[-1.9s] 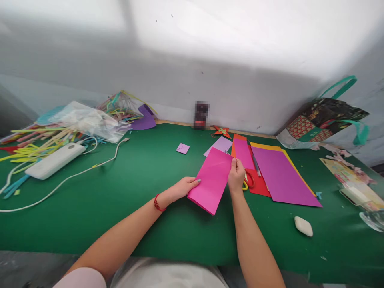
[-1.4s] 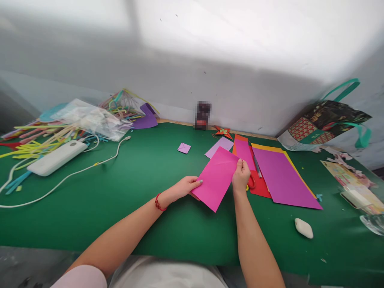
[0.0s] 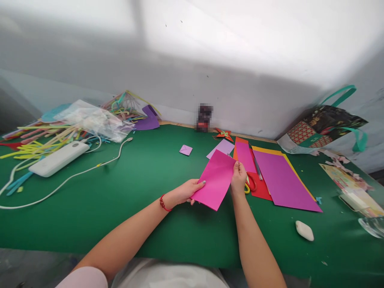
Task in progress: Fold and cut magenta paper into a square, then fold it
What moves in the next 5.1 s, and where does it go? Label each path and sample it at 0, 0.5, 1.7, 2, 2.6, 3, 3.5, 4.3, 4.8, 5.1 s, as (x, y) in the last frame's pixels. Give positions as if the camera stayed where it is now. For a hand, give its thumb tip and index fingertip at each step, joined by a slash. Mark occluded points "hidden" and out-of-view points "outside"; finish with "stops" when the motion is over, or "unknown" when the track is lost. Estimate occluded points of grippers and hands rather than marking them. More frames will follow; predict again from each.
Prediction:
magenta paper sheet: (215, 179) (216, 182) (214, 186) (211, 197) (212, 200) (214, 206) (215, 207) (213, 201) (211, 196) (211, 195)
left hand: (208, 181)/(204, 191) (209, 181)/(201, 193) (205, 178)/(200, 187) (199, 169)/(199, 171) (198, 168)/(197, 172) (199, 168)/(204, 172) (198, 169)/(203, 170) (202, 175)/(199, 183) (205, 180)/(198, 189) (205, 179)/(198, 189)
right hand: (237, 161)/(232, 169) (238, 161)/(233, 164) (234, 161)/(229, 166) (219, 165)/(218, 172) (218, 166)/(217, 173) (216, 168)/(215, 174) (217, 168)/(212, 172) (220, 165)/(215, 169) (224, 164)/(221, 169) (223, 163)/(221, 171)

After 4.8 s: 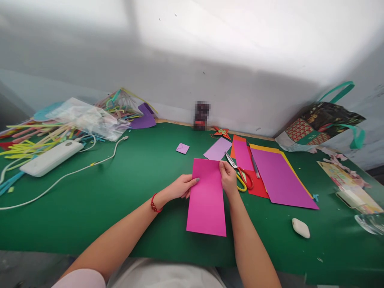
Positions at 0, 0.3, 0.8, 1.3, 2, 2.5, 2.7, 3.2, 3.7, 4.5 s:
magenta paper sheet: (207, 195) (207, 194) (205, 194) (205, 189) (204, 188) (207, 186) (207, 185) (213, 180) (211, 180) (214, 179)
left hand: (201, 179)/(194, 188) (201, 178)/(194, 188) (201, 178)/(195, 186) (203, 182)/(205, 184) (201, 176)/(199, 188) (202, 179)/(199, 190) (203, 179)/(201, 189) (203, 181)/(203, 188) (204, 181)/(205, 185) (205, 181)/(200, 191)
right hand: (220, 162)/(217, 168) (220, 162)/(218, 170) (219, 162)/(218, 172) (224, 162)/(222, 172) (227, 162)/(223, 171) (229, 161)/(224, 169) (229, 161)/(224, 168) (240, 161)/(236, 171) stops

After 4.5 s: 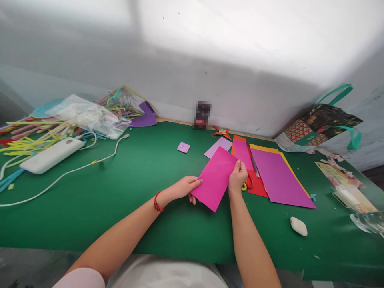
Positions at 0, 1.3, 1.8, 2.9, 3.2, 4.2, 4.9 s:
magenta paper sheet: (215, 178) (214, 164) (206, 168) (208, 179) (208, 179) (207, 218) (208, 220)
left hand: (206, 180)/(201, 190) (189, 170)/(198, 167) (181, 162)/(190, 155) (190, 161)/(192, 167) (190, 160)/(188, 170) (200, 180)/(196, 190) (200, 181)/(195, 191)
right hand: (240, 160)/(236, 169) (243, 158)/(218, 153) (226, 163)/(220, 156) (225, 171)/(219, 166) (226, 172)/(220, 167) (199, 181)/(201, 185) (199, 182)/(204, 186)

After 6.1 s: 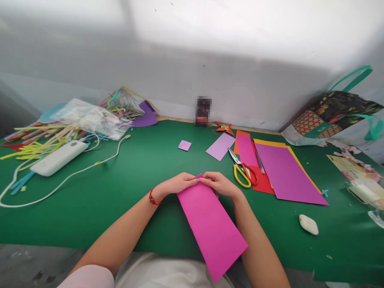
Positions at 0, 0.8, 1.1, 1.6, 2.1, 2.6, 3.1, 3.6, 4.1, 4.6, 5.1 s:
magenta paper sheet: (209, 222) (207, 204) (207, 205) (208, 207) (209, 210) (207, 220) (212, 207) (210, 203) stops
left hand: (201, 180)/(195, 190) (197, 170)/(196, 177) (196, 168)/(191, 179) (191, 164)/(190, 183) (191, 162)/(199, 170) (196, 178)/(190, 184) (195, 172)/(190, 177) (195, 165)/(191, 177) (195, 165)/(198, 170) (198, 173)/(192, 183) (197, 170)/(189, 184)
right hand: (200, 180)/(204, 186) (208, 166)/(211, 175) (209, 165)/(212, 174) (208, 165)/(210, 173) (207, 168)/(209, 175) (197, 177)/(201, 184) (209, 167)/(212, 174) (211, 164)/(213, 172) stops

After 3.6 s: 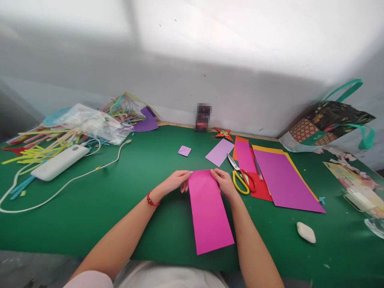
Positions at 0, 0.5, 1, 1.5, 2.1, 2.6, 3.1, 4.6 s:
magenta paper sheet: (209, 209) (207, 206) (208, 209) (207, 208) (208, 204) (207, 200) (208, 195) (205, 200)
left hand: (195, 171)/(191, 182) (195, 171)/(198, 175) (198, 179)/(192, 189) (197, 175)/(189, 189) (200, 179)/(193, 190) (202, 180)/(196, 190) (202, 182)/(197, 192) (203, 181)/(204, 186)
right hand: (210, 170)/(212, 178) (211, 169)/(212, 177) (211, 170)/(211, 178) (211, 169)/(210, 176) (212, 168)/(212, 176) (214, 167)/(213, 174) (218, 165)/(217, 173) (213, 167)/(217, 177)

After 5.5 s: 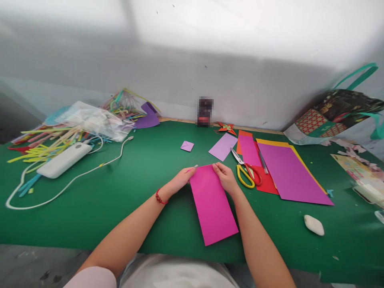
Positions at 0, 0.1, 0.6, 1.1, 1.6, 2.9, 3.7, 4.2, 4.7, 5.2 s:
magenta paper sheet: (212, 202) (212, 203) (214, 203) (214, 201) (214, 202) (215, 203) (214, 199) (212, 196) (212, 194) (211, 192)
left hand: (199, 167)/(199, 178) (200, 168)/(197, 178) (203, 173)/(201, 183) (203, 175)/(191, 191) (201, 171)/(200, 177) (198, 165)/(198, 178) (202, 169)/(197, 179) (205, 174)/(198, 184) (207, 178)/(200, 188) (208, 182)/(201, 191)
right hand: (213, 165)/(217, 174) (212, 165)/(216, 175) (214, 164)/(218, 173) (214, 163)/(218, 173) (215, 163)/(218, 173) (215, 163)/(218, 173) (217, 162)/(220, 172) (218, 162)/(220, 171) (219, 161)/(220, 170) (221, 160)/(223, 170)

